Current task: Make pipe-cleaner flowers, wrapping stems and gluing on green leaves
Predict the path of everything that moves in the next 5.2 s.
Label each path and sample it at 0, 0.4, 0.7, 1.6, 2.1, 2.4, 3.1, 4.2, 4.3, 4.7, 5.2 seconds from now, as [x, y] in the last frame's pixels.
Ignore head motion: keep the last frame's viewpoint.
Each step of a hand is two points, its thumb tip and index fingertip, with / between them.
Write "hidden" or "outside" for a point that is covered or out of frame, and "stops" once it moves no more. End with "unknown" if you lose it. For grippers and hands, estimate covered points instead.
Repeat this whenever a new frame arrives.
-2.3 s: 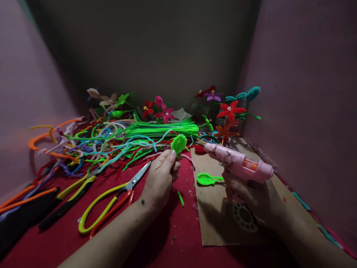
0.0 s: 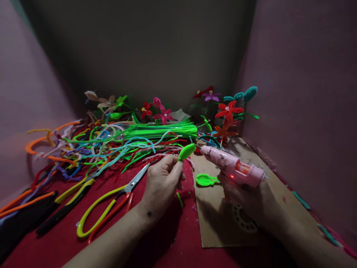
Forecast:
right hand: [218, 174]/[208, 151] [219, 176]/[206, 152] [218, 177]/[206, 153] [218, 177]/[206, 153] [217, 179]/[204, 155] [217, 178]/[205, 153] [217, 179]/[204, 155] [218, 181]/[204, 156] [217, 181]/[203, 156] [216, 181]/[205, 156] [217, 180]/[206, 155]

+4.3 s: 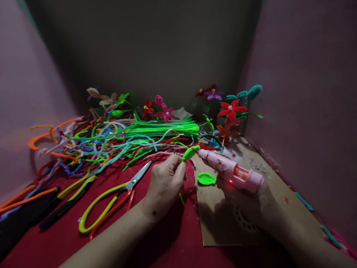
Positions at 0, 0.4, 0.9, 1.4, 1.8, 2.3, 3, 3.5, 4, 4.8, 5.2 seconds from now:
pink hot glue gun: [231, 169] [231, 169] [232, 169] [229, 171] [230, 170] [228, 173] [227, 173] [224, 175] hidden hidden [221, 178]
right hand: [219, 180]/[205, 155] [219, 180]/[208, 154] [219, 179]/[208, 154] [218, 183]/[206, 157] [220, 181]/[206, 156] [219, 185]/[205, 158] [218, 184]/[205, 158] [215, 191]/[204, 163] unknown

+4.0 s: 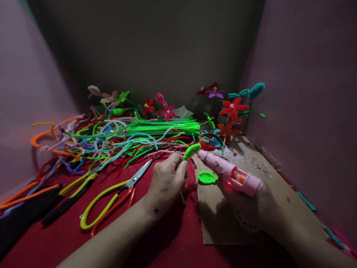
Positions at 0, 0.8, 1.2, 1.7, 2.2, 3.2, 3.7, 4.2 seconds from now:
pink hot glue gun: hidden hidden [222, 176] [225, 174] [226, 173] [228, 171] [232, 167] [258, 154]
green pipe-cleaner leaf: [192, 150] [192, 150] [192, 150] [191, 150] [192, 150] [192, 151] [191, 151] [186, 146]
left hand: [185, 162]/[185, 172] [186, 162]/[185, 172] [186, 162]/[186, 170] [186, 163]/[186, 172] [186, 162]/[186, 171] [187, 162]/[186, 171] [187, 162]/[186, 171] [187, 156]/[185, 162]

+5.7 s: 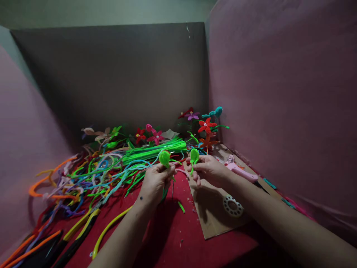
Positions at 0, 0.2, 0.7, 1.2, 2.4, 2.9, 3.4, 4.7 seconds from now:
green pipe-cleaner leaf: [165, 158] [168, 156] [187, 153] [187, 156] [190, 156] [189, 158] stops
left hand: [178, 167]/[176, 168] [185, 163]/[181, 162] [196, 165]/[195, 167] [190, 168]/[192, 171] [191, 169]/[193, 174] [187, 173]/[192, 176] [187, 171]/[188, 179] [191, 166]/[190, 160]
right hand: [191, 168]/[189, 164] [190, 164]/[189, 160] [193, 161]/[191, 162] [190, 162]/[189, 167] [194, 165]/[193, 171] [192, 169]/[191, 174] [189, 164]/[191, 175] [191, 169]/[184, 177]

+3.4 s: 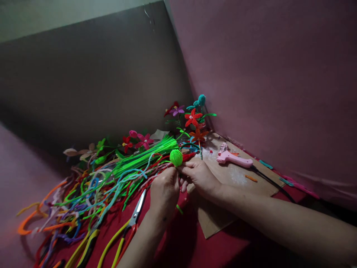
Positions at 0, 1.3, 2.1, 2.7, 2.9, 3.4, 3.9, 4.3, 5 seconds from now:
green pipe-cleaner leaf: [176, 158] [173, 162] [174, 166] [173, 166] [173, 170] [174, 175] [176, 173] [176, 179] [175, 184]
green pipe-cleaner leaf: [178, 157] [176, 161] [176, 165] [175, 164] [174, 168] [175, 174] [177, 172] [177, 177] [176, 182]
left hand: [176, 172]/[180, 180] [174, 170]/[174, 162] [174, 173]/[174, 167] [170, 171]/[165, 161] [163, 168]/[161, 160] [166, 175]/[167, 176] [167, 175]/[171, 173] [169, 178]/[171, 180] [172, 178]/[173, 183]
right hand: [174, 167]/[179, 177] [175, 173]/[171, 182] [174, 177]/[170, 184] [181, 170]/[180, 179] [182, 172]/[180, 174] [180, 174]/[177, 176] [183, 174]/[179, 177] [181, 177]/[188, 186] [180, 180]/[178, 180]

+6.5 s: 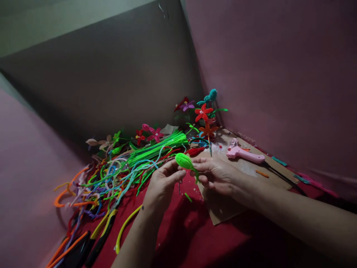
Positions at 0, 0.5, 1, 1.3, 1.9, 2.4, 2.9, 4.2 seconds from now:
green pipe-cleaner leaf: [184, 162] [181, 163] [165, 157] [180, 162] [186, 167] [187, 169] [194, 187] [187, 170]
green pipe-cleaner leaf: [185, 160] [183, 162] [166, 156] [182, 161] [188, 166] [188, 168] [195, 185] [187, 170]
left hand: [187, 172]/[187, 161] [193, 174]/[194, 169] [174, 167]/[174, 161] [183, 172]/[185, 167] [186, 177]/[180, 168] [183, 178]/[185, 174] [184, 190]/[191, 182] [186, 175]/[185, 178]
right hand: [191, 167]/[189, 163] [188, 174]/[183, 170] [195, 161]/[190, 156] [187, 161]/[183, 151] [191, 163]/[189, 159] [194, 168]/[191, 163] [210, 190]/[200, 189] [191, 166]/[190, 166]

